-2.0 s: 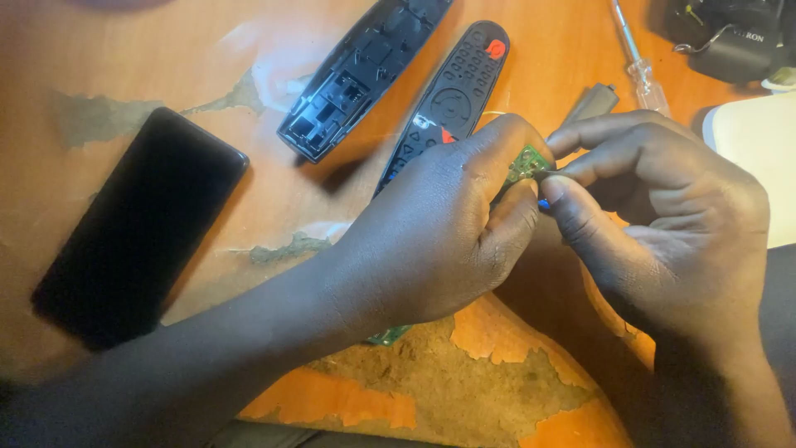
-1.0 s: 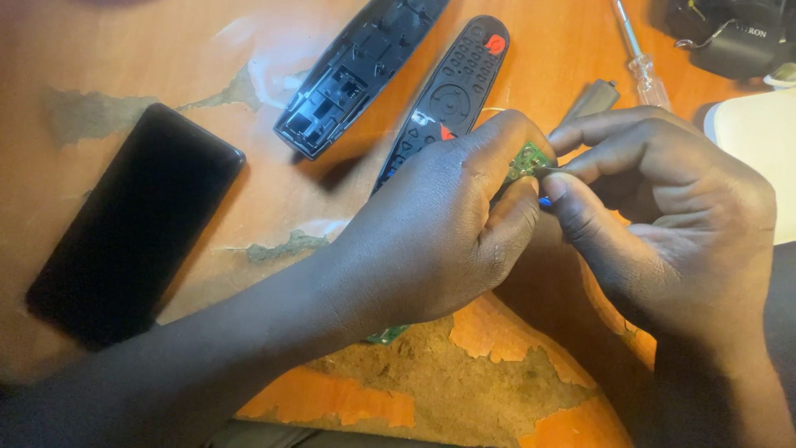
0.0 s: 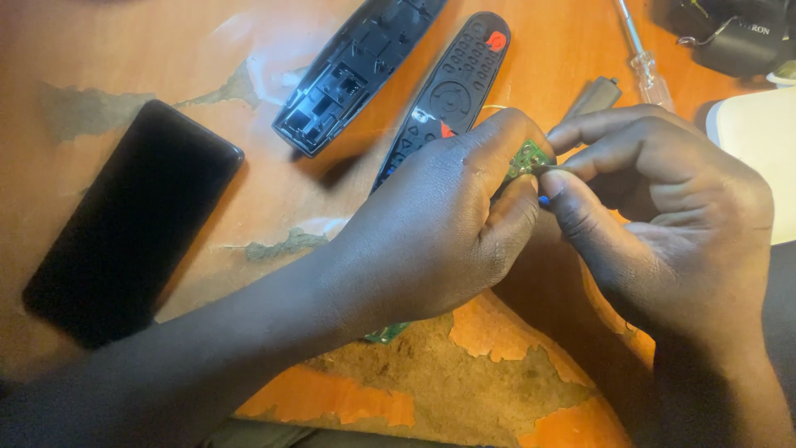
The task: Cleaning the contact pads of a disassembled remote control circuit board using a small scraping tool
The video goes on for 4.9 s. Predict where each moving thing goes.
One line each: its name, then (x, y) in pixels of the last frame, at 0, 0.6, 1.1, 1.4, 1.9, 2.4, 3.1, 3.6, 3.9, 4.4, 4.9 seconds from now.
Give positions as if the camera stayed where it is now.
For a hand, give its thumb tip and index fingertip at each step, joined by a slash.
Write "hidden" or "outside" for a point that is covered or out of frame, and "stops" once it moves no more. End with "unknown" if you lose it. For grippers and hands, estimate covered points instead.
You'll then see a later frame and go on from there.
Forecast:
green remote circuit board: (520, 167) (510, 209) (484, 229) (471, 45) (411, 64) (400, 63) (384, 58) (388, 58) (392, 59) stops
thin grey scraping blade: (556, 168) (668, 160) (720, 141) (710, 120) (622, 132) (602, 159) (577, 171) (588, 179) (586, 181) (586, 183) (589, 193)
left hand: (527, 185)/(528, 183) (522, 232)/(560, 121) (478, 5)/(570, 155) (546, 224)/(540, 164) (534, 67)/(591, 99) (542, 81)/(578, 101) (543, 95)/(567, 107) (543, 95)/(566, 111) (548, 111)/(566, 121) (545, 106)/(559, 125) (543, 113)/(565, 126)
right hand: (553, 170)/(565, 186) (582, 177)/(565, 150) (651, 157)/(612, 153) (637, 122)/(610, 132) (645, 137)/(641, 120) (600, 175)/(604, 173) (581, 186)/(584, 166) (575, 188)/(579, 172) (575, 190)/(578, 173) (572, 184)/(570, 192) (562, 198)/(569, 194)

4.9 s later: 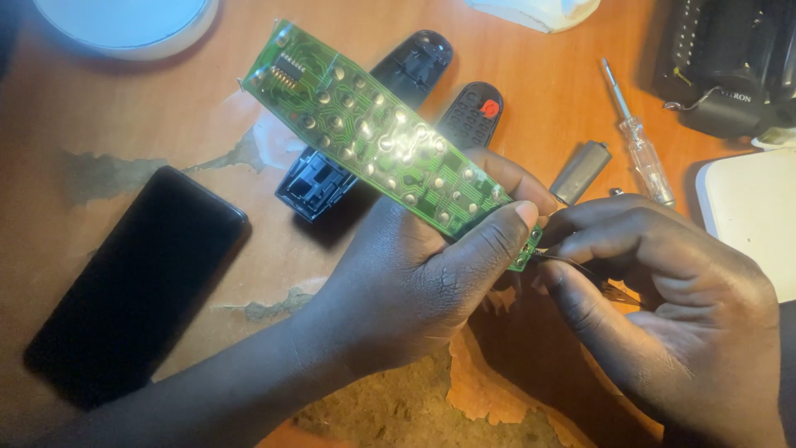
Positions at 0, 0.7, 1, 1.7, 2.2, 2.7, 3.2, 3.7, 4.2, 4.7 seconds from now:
thin grey scraping blade: (578, 265) (575, 269) (572, 265) (569, 263) stops
left hand: (528, 203)/(550, 211) (534, 209)/(551, 216) (530, 207)/(549, 218) (525, 208)/(543, 221) (516, 210)/(534, 210) (516, 210)/(533, 205) (513, 211)/(532, 205) (514, 208)/(536, 214) stops
right hand: (552, 268)/(559, 265) (553, 263)/(555, 270) (553, 263)/(556, 263) (545, 263)/(547, 263) (543, 263)/(551, 263) (536, 250)/(551, 263) stops

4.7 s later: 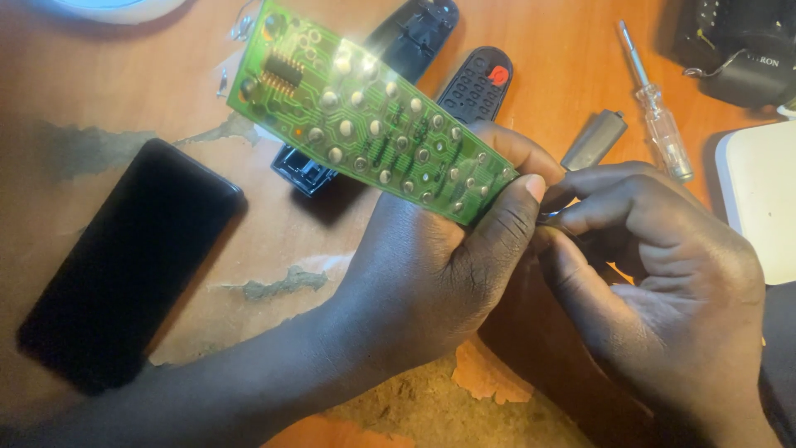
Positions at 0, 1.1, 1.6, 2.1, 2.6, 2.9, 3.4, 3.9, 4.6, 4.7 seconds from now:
green remote circuit board: (387, 124) (378, 115) (378, 110) (383, 115) (394, 118) (418, 120) (425, 123) (425, 122) (388, 93) (392, 92)
thin grey scraping blade: (576, 239) (597, 249) (594, 251) (598, 240) (622, 233) (648, 225) (626, 227) (624, 231) (577, 250) (572, 261)
left hand: (526, 176)/(551, 180) (552, 179)/(572, 185) (542, 176)/(563, 181) (546, 184)/(568, 183) (554, 193)/(572, 198) (576, 196)/(519, 261) (562, 203)/(532, 268) (556, 198)/(538, 272) (565, 179)/(547, 266) (562, 179)/(553, 234)
right hand: (545, 228)/(559, 237) (563, 255)/(572, 244) (557, 253)/(567, 242) (576, 244)/(584, 211) (564, 229)/(555, 236) (593, 230)/(581, 231) (581, 234)/(568, 237) (578, 239)/(565, 236) (579, 263)/(556, 264) (567, 275)/(551, 275)

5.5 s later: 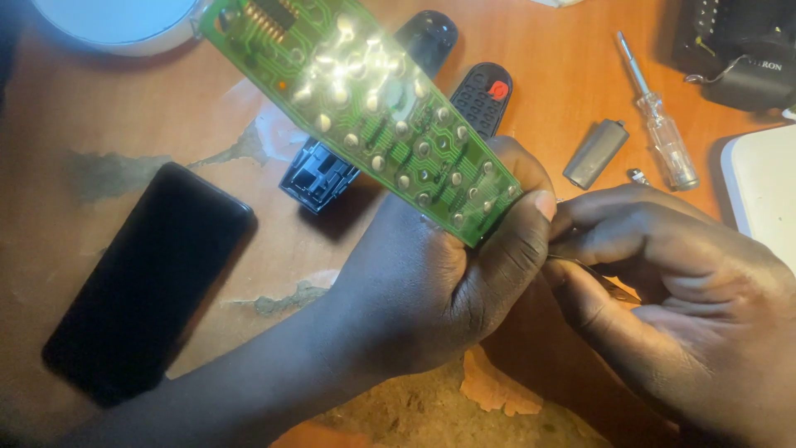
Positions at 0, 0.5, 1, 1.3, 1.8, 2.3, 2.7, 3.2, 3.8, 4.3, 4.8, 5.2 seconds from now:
thin grey scraping blade: (585, 266) (582, 266) (577, 264) (577, 262) (577, 262) (575, 259) (572, 256) (564, 250) (560, 250) (559, 249) (559, 249) (568, 252)
left hand: (542, 196)/(549, 222) (540, 197)/(546, 221) (535, 196)/(541, 221) (538, 196)/(539, 225) (538, 195)/(537, 219) (533, 194)/(537, 220) (531, 190)/(519, 235) (527, 189)/(524, 228) (531, 192)/(525, 222) (529, 192)/(528, 226) (529, 189)/(525, 221) (539, 199)/(562, 206)
right hand: (554, 269)/(556, 269) (550, 265)/(564, 268) (546, 262)/(558, 265) (547, 262)/(557, 261) (547, 256)/(559, 259) (545, 251)/(559, 261) (542, 246)/(559, 259) (545, 249)/(561, 259) (539, 246)/(560, 263) (540, 243)/(559, 263) (541, 241)/(560, 258) (574, 260)/(570, 256)

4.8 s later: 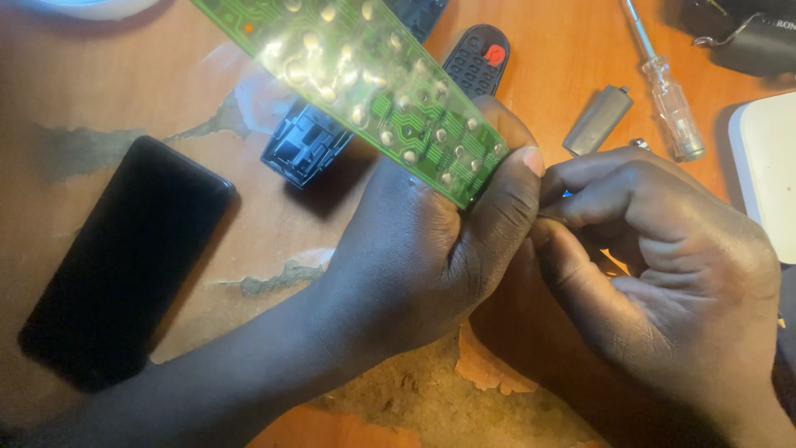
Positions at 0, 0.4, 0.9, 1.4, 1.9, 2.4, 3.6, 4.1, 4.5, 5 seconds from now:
green remote circuit board: (368, 71) (375, 71) (373, 67) (409, 65) (412, 64) (427, 70) stops
thin grey scraping blade: (560, 221) (569, 225) (591, 297) (554, 244) (551, 238) stops
left hand: (529, 150)/(524, 188) (540, 158)/(565, 170) (546, 161)/(549, 207) (542, 166)/(528, 210) (539, 159)/(530, 207) (535, 169)/(527, 215) (535, 165)/(529, 202) (530, 168)/(518, 208) stops
right hand: (540, 214)/(561, 231) (576, 232)/(571, 229) (570, 241)/(562, 245) (549, 257)/(563, 266) (544, 249)/(562, 266) (537, 247)/(549, 261) (529, 245)/(535, 259) (531, 244)/(537, 255) stops

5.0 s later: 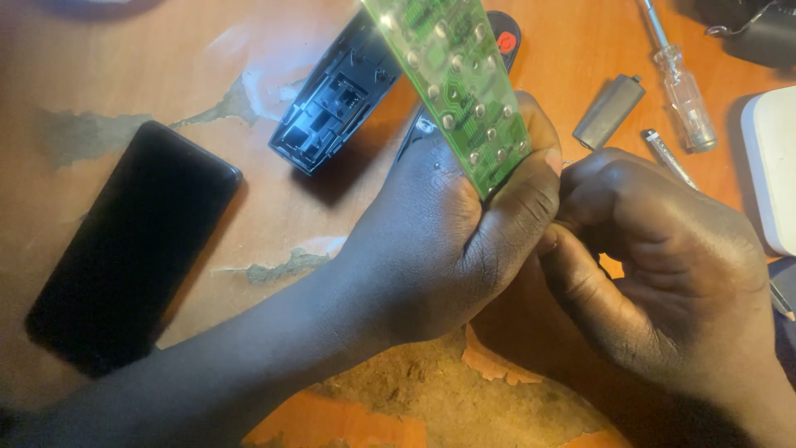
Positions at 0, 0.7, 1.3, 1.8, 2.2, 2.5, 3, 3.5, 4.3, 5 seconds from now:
right hand: (540, 232)/(549, 243) (546, 233)/(554, 245) (545, 230)/(554, 244) (544, 230)/(553, 241) (543, 230)/(558, 252) (554, 238)/(567, 253) (549, 239)/(554, 249) (547, 237)/(558, 247) (548, 237)/(553, 243) (549, 241)/(556, 239)

